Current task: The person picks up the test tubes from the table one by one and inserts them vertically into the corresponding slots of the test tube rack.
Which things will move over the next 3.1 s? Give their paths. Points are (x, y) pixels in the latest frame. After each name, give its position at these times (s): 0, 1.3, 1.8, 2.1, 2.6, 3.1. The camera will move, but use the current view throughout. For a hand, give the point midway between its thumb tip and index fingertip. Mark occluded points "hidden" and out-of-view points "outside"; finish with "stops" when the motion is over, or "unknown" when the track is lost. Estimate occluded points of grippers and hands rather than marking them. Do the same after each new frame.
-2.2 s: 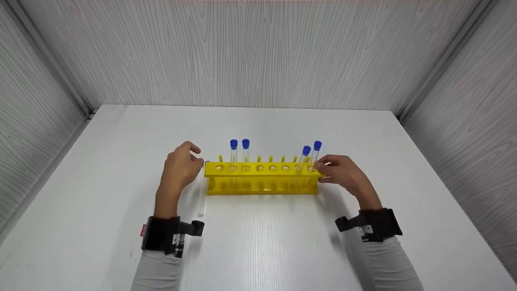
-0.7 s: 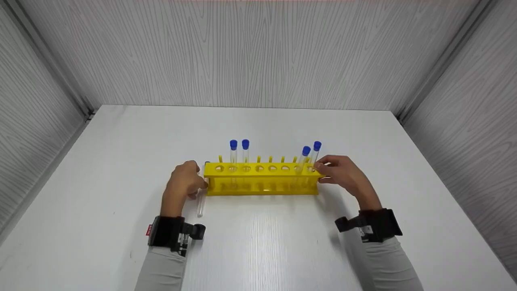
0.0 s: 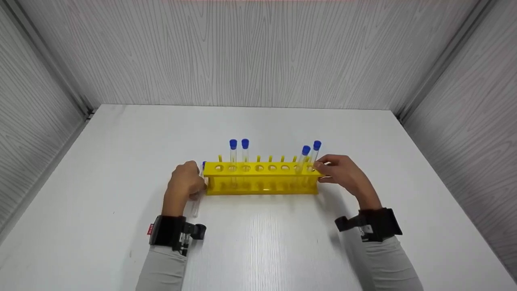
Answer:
clear test tube with blue cap: (200, 190) (197, 183) (195, 176) (195, 172) (196, 167) (199, 161)
left hand: (197, 175) (197, 174) (195, 164) (194, 160) (196, 154) (198, 148)

